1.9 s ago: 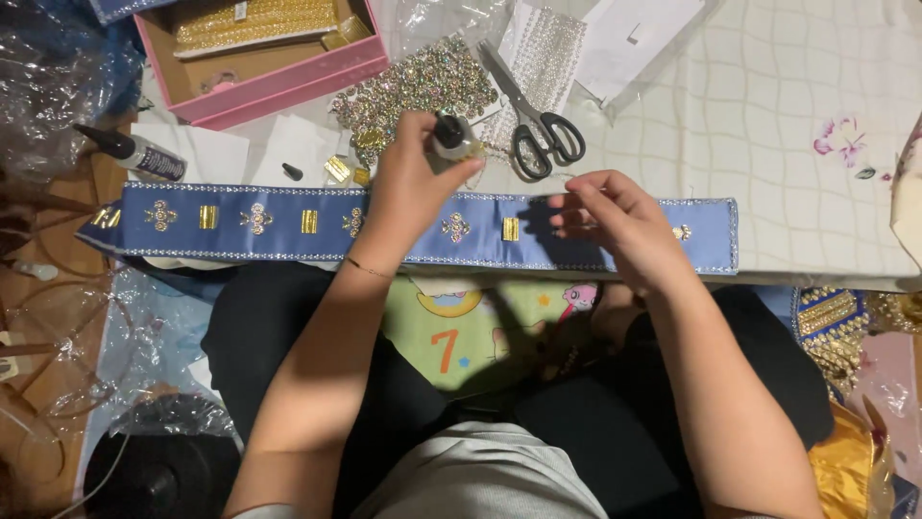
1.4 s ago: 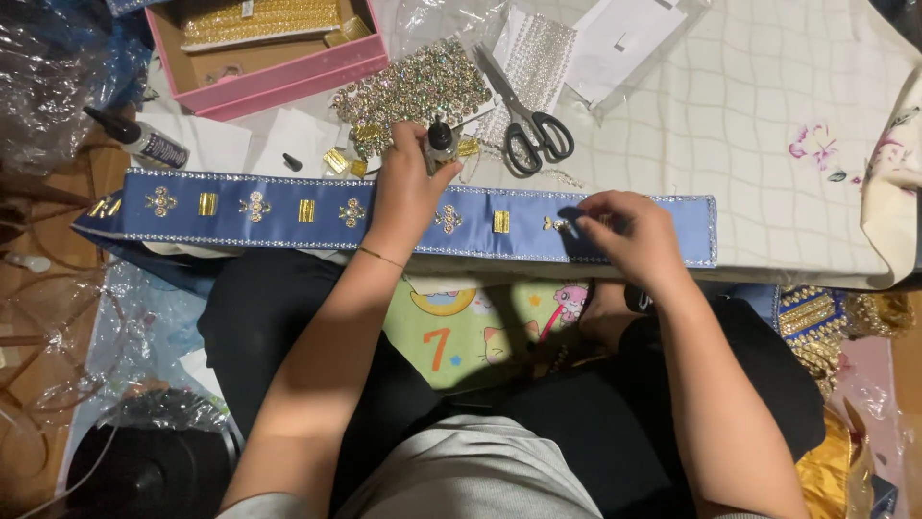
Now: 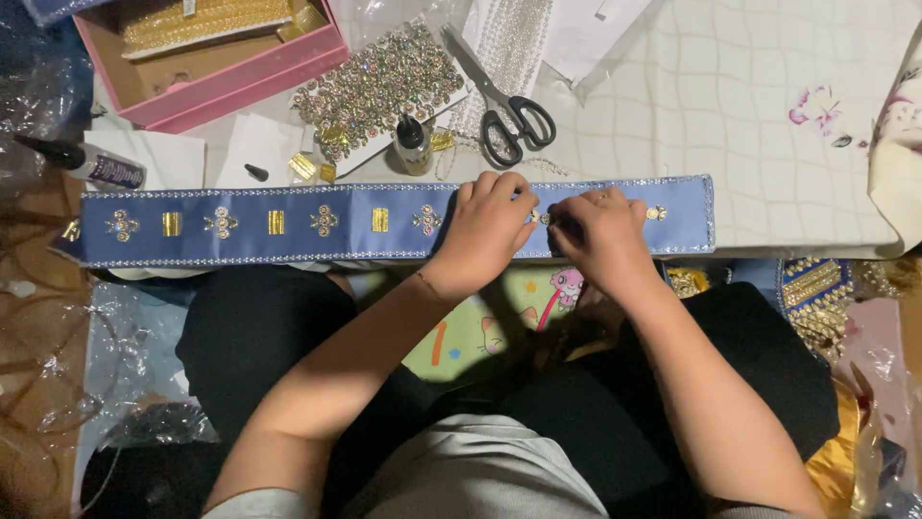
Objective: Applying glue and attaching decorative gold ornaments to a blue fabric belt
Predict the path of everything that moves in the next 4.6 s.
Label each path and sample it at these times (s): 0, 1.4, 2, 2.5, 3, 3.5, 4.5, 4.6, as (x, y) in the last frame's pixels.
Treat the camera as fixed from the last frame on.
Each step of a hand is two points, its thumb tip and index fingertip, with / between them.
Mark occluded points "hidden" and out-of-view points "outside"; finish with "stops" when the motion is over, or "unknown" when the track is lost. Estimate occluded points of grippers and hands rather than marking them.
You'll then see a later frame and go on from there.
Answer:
gold rhinestone flower ornament: (542, 218) (549, 217) (548, 206) stops
left hand: (529, 226)/(530, 208) (528, 234)/(535, 206) (540, 215)/(535, 195) (541, 196)/(539, 184) (544, 209)/(540, 174) (544, 211)/(520, 169) stops
right hand: (557, 234)/(559, 216) (558, 230)/(563, 211) (562, 220)/(561, 203) (559, 219)/(562, 200) stops

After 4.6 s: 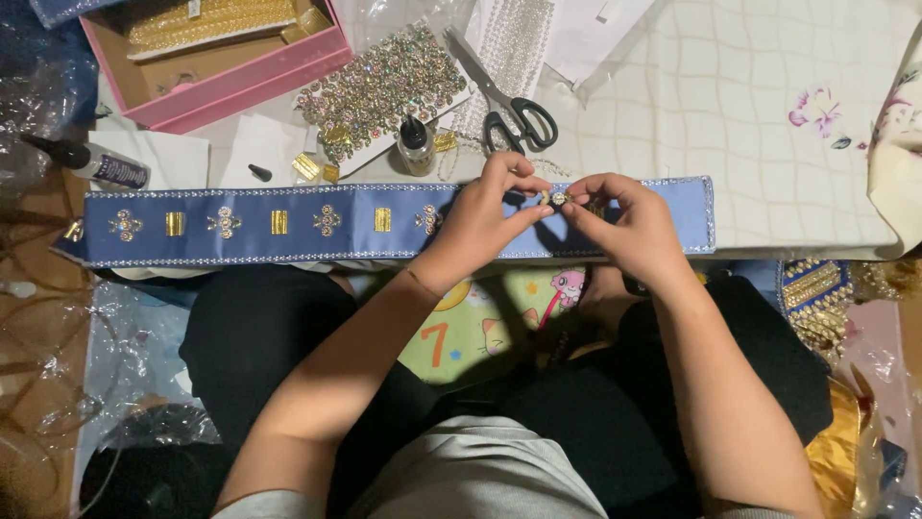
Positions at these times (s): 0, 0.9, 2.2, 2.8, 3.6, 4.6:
gold rhinestone flower ornament: (555, 199) (556, 206) (567, 198) (583, 214) (537, 207) (536, 211)
left hand: (544, 214)/(526, 172) (547, 207)/(531, 161) (560, 191)/(518, 153) (506, 271)/(531, 230) (548, 262)/(552, 252) (556, 269)/(567, 265)
right hand: (569, 215)/(571, 195) (552, 219)/(575, 198) (571, 197)/(580, 197) (566, 217)/(574, 203) (552, 226)/(549, 207) (562, 221)/(549, 211)

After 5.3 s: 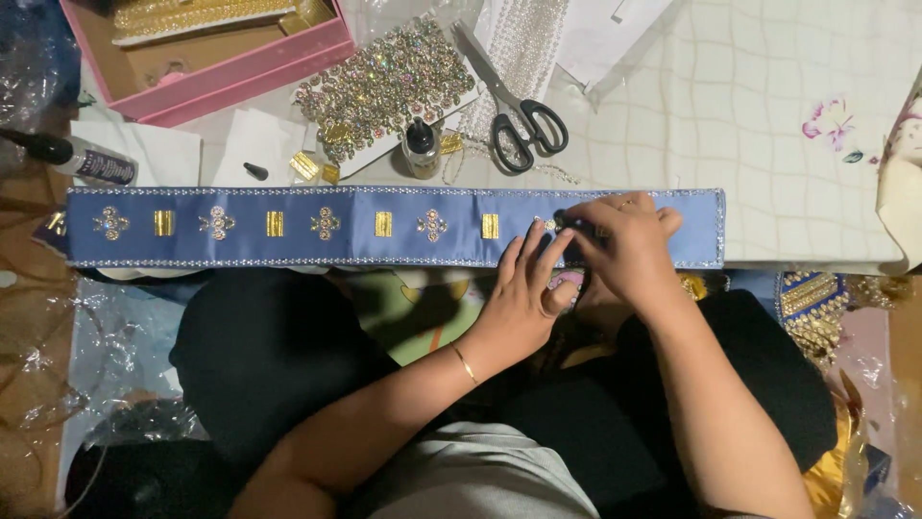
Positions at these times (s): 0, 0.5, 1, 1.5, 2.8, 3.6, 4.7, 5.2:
left hand: (556, 279)/(577, 279) (566, 281)/(575, 280) (569, 282)/(577, 276) (557, 314)/(567, 311) (552, 325)/(557, 317) (524, 256)/(552, 228) (517, 250)/(547, 221) (535, 310)/(543, 244)
right hand: (575, 238)/(570, 216) (573, 237)/(564, 220) (571, 236)/(563, 223) (569, 229)/(563, 217) (541, 228)/(538, 215) (573, 238)/(570, 224) (566, 225)/(565, 221) (572, 228)/(572, 221)

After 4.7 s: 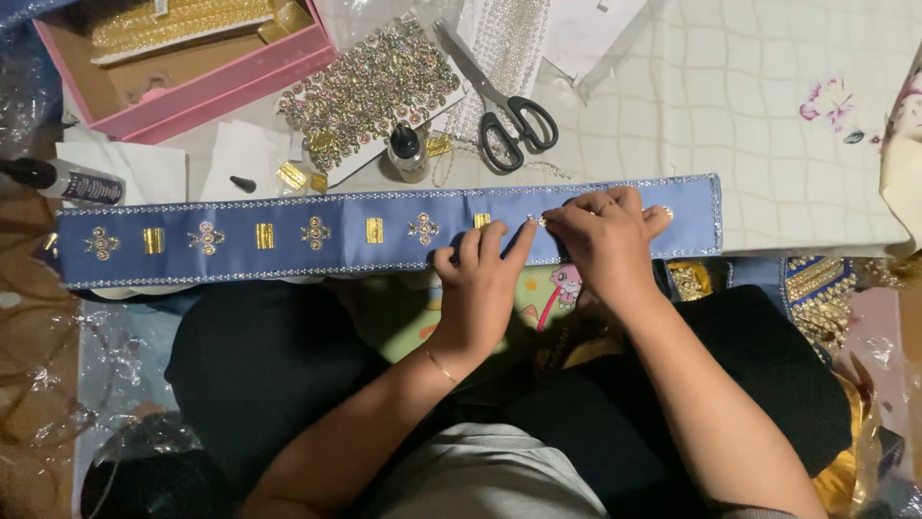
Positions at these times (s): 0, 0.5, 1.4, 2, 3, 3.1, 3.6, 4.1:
left hand: (506, 250)/(533, 221) (529, 309)/(532, 244) (533, 297)/(539, 284) (530, 312)/(538, 282) (498, 309)/(491, 289) (481, 308)/(474, 289) (466, 313)/(474, 294) (477, 311)/(473, 297)
right hand: (555, 222)/(554, 219) (561, 225)/(560, 218) (558, 241)/(544, 228) (567, 234)/(561, 215) (510, 240)/(504, 225) (491, 239)/(484, 223) (484, 228)/(478, 223) (489, 232)/(474, 221)

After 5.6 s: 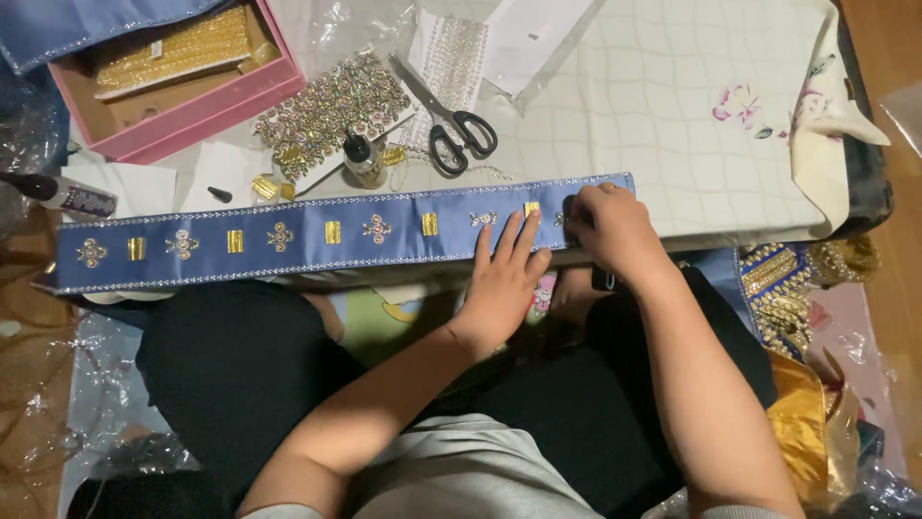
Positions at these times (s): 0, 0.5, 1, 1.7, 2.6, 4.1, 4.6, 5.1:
gold rhinestone flower ornament: (565, 218) (573, 208) (580, 212) (586, 201) stops
left hand: (529, 274)/(540, 256) (529, 276)/(540, 261) (528, 277)/(537, 264) (537, 279)/(541, 267) (487, 284)/(490, 264) (490, 263)/(486, 246) (502, 303)/(487, 254) (501, 292)/(493, 244)
right hand: (578, 230)/(580, 216) (584, 222)/(585, 205) (589, 215)/(586, 204) (582, 184)/(576, 168) (511, 250)/(494, 219) (519, 247)/(501, 219) (523, 245)/(500, 223) (508, 242)/(490, 219)

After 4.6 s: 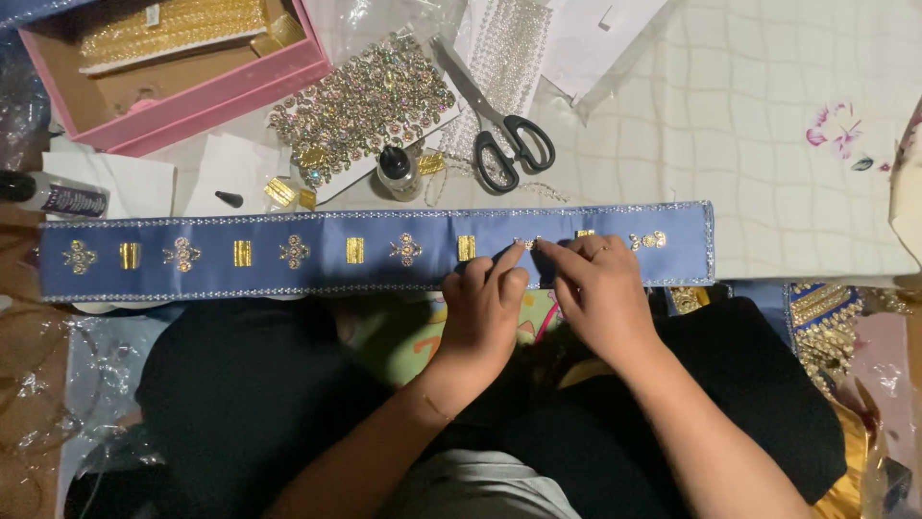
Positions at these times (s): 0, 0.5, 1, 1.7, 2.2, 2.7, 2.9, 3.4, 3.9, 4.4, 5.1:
left hand: (529, 327)/(521, 279) (530, 318)/(531, 273) (523, 329)/(525, 266) (521, 335)/(527, 271) (525, 318)/(534, 257) (524, 263)/(532, 242) (529, 260)/(526, 240) (528, 260)/(533, 244) (526, 301)/(523, 240) (528, 279)/(527, 245) (528, 261)/(533, 249)
right hand: (562, 274)/(539, 248) (546, 270)/(529, 243) (545, 247)/(539, 240) (545, 241)/(541, 243) (540, 243)/(538, 245) (540, 244)/(541, 251) (541, 243)/(542, 250) (545, 245)/(546, 251) (546, 249)/(544, 251) (536, 260)/(531, 255) (539, 270)/(545, 276)

